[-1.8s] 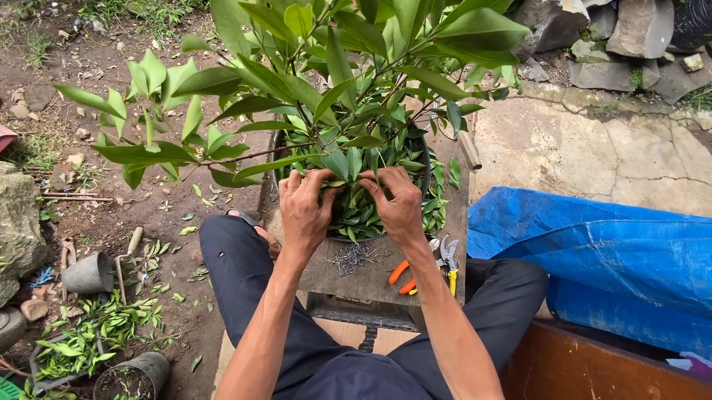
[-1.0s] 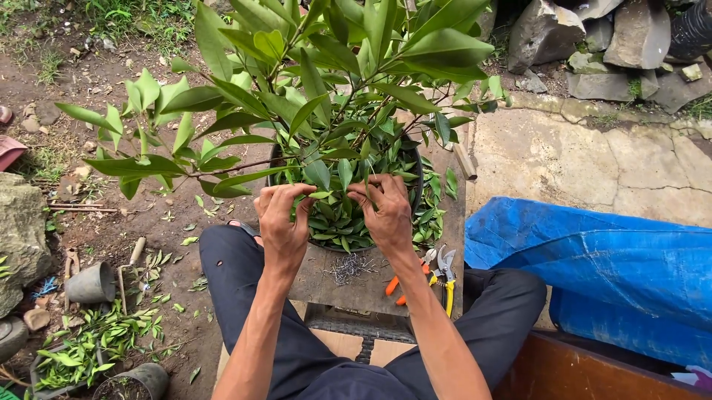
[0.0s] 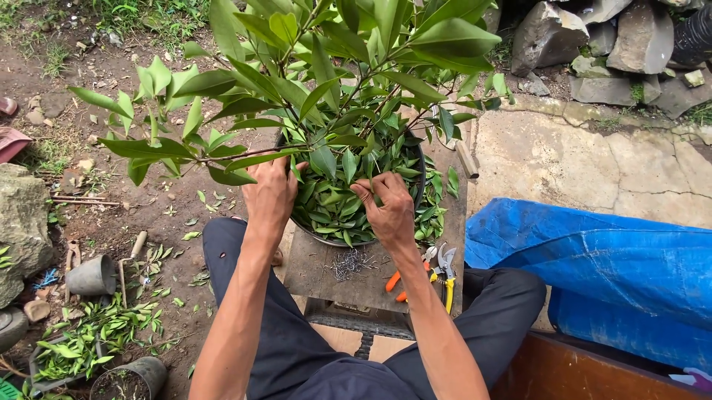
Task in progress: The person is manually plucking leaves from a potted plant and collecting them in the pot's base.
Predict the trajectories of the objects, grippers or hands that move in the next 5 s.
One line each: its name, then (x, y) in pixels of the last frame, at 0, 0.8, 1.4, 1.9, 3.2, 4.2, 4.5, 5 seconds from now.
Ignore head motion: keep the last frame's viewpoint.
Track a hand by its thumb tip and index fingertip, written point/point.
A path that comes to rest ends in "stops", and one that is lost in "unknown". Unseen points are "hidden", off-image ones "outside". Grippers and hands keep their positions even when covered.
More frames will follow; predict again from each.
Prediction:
green leaf with pale stalk: (376, 198) (393, 198) (447, 203) hidden hidden hidden hidden hidden
small light green leaf: (363, 186) (386, 187) (457, 193) hidden hidden hidden hidden hidden
left hand: (302, 173)/(288, 162) (344, 195)/(340, 193) (350, 199)/(346, 195) (348, 198)/(344, 192) (347, 199)/(342, 195) (323, 196)/(331, 187) (334, 222)/(321, 195) (348, 195)/(342, 193)
right hand: (357, 187)/(359, 188) (380, 183)/(377, 185) (457, 194)/(449, 201) (420, 188)/(416, 181) (429, 209)/(430, 204) (337, 217)/(337, 206) (342, 200)/(341, 195) (357, 191)/(353, 187)

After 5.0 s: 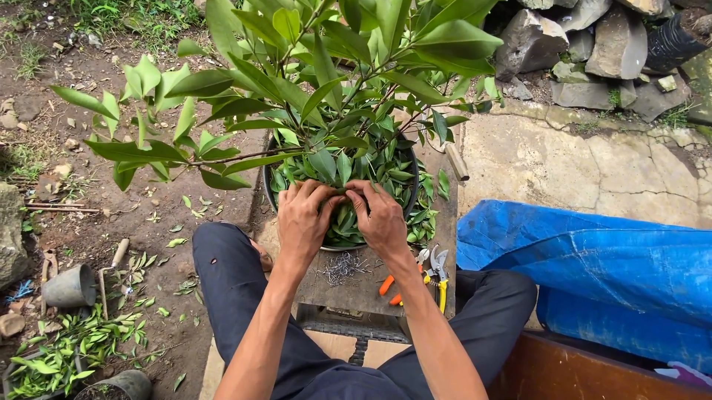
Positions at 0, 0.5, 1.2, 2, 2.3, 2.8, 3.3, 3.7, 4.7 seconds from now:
green leaf: hidden hidden hidden (358, 206) (367, 203) (377, 194) stops
left hand: (341, 198)/(335, 196) (332, 192)/(333, 189) (367, 234)/(337, 186) (339, 200)/(332, 177) (338, 200)/(331, 189) (338, 195)/(333, 191) (344, 193)/(340, 192) (356, 203)/(347, 183) (348, 201)/(341, 192)
right hand: (350, 194)/(347, 190) (354, 194)/(351, 188) (423, 204)/(433, 193) (353, 204)/(350, 191) (346, 196)/(347, 187) (355, 189)/(353, 185) (365, 185)/(365, 188) (361, 188)/(358, 181) (361, 187)/(360, 184)

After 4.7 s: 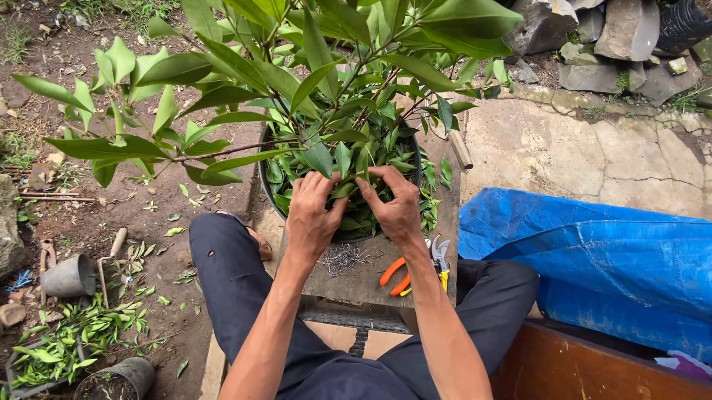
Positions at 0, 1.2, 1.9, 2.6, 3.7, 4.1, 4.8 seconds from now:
green leaf: (383, 190) (392, 183) (440, 180) hidden hidden hidden hidden
green leaf: hidden hidden hidden hidden hidden (358, 181) (370, 173)
left hand: (347, 193)/(341, 184) (344, 186)/(341, 181) (334, 187)/(343, 182) (346, 190)/(350, 171) (323, 191)/(331, 171) (348, 187)/(344, 168) (333, 179)/(336, 187)
right hand: (362, 179)/(360, 176) (374, 170)/(371, 170) (455, 179)/(451, 182) (370, 210)/(379, 174) (338, 190)/(353, 151) (361, 180)/(356, 172) (357, 176)/(353, 175)

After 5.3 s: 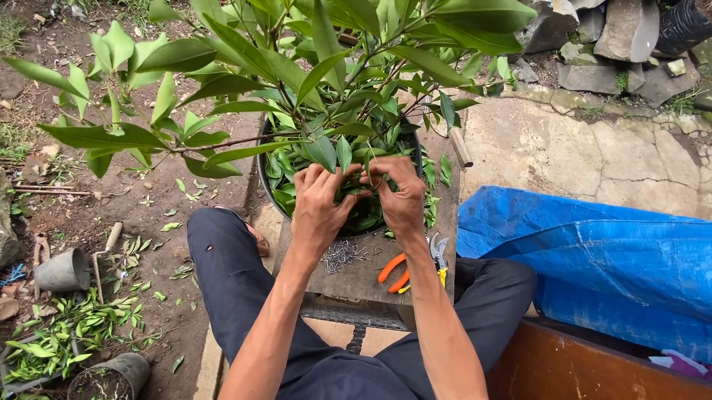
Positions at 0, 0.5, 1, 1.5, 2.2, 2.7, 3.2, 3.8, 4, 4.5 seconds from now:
green leaf: (385, 181) (378, 173) (455, 172) hidden hidden hidden hidden hidden hidden hidden
green leaf: hidden hidden hidden hidden hidden hidden (362, 167) (381, 169) (385, 167) (440, 179)
left hand: (364, 192)/(355, 170) (357, 184)/(358, 178) (355, 186)/(359, 182) (355, 186)/(352, 171) (351, 180)/(341, 171) (351, 182)/(339, 165) (343, 186)/(342, 177) (337, 178)/(339, 173) stops
right hand: (369, 171)/(366, 175) (383, 169)/(374, 169) (465, 174)/(464, 174) (435, 178)/(433, 170) (353, 196)/(364, 169) (350, 175)/(350, 170) (354, 176)/(349, 172) (374, 167)/(372, 163) (378, 166)/(377, 158) (443, 188)/(445, 186)

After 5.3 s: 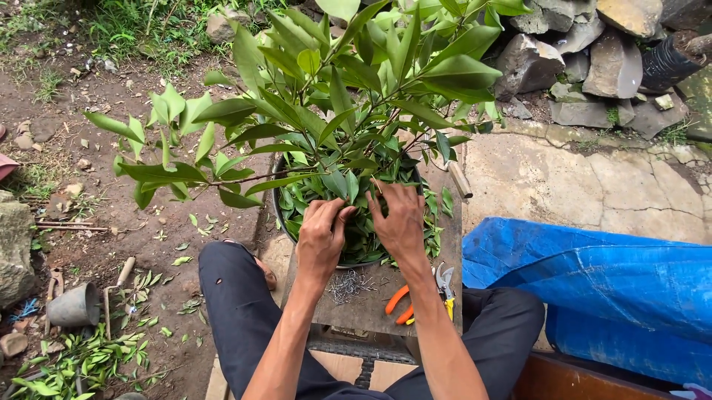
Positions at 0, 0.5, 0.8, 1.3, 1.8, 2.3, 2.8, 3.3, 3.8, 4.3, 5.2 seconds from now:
narrow green leaf: hidden hidden hidden hidden hidden hidden hidden hidden hidden (381, 207) (399, 193)
left hand: (350, 211)/(348, 205) (351, 208)/(343, 203) (357, 209)/(349, 206) (358, 212)/(347, 212) (353, 208)/(348, 210) (350, 206)/(348, 217) (314, 227)/(291, 200) (306, 214)/(308, 205) (369, 225)/(347, 207) (357, 212)/(349, 211) (353, 212)/(348, 209)
right hand: (367, 193)/(374, 180) (357, 205)/(368, 192) (362, 204)/(369, 201) (361, 204)/(366, 186) (372, 197)/(374, 195) (371, 200)/(377, 192) (364, 198)/(376, 193) (357, 214)/(367, 200) (367, 200)/(369, 200) (368, 204)/(368, 203) (405, 199)/(402, 195)

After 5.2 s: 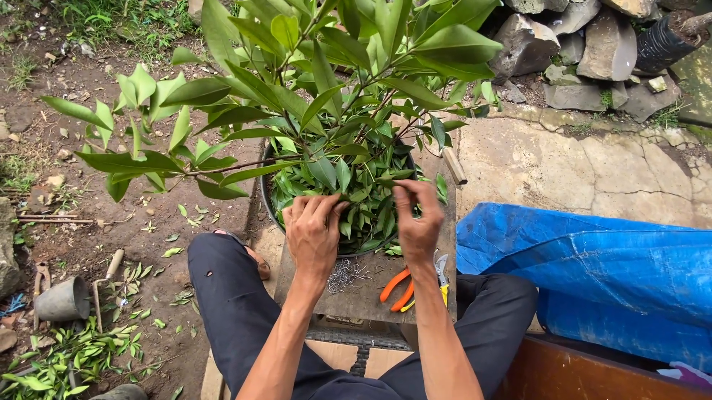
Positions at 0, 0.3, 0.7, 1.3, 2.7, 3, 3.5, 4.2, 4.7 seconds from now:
narrow green leaf: (394, 181) (434, 205) hidden hidden hidden hidden hidden hidden hidden
left hand: (345, 201)/(341, 199) (361, 211)/(346, 201) (366, 224)/(350, 199) (354, 212)/(358, 189) (350, 207)/(331, 190) (353, 210)/(345, 198) (345, 205)/(341, 205) (350, 207)/(346, 207) (351, 207)/(345, 203)
right hand: (399, 187)/(397, 183) (436, 211)/(437, 209) (422, 207)/(437, 195) (367, 220)/(374, 213) (358, 200)/(353, 199) (365, 198)/(358, 203) stops

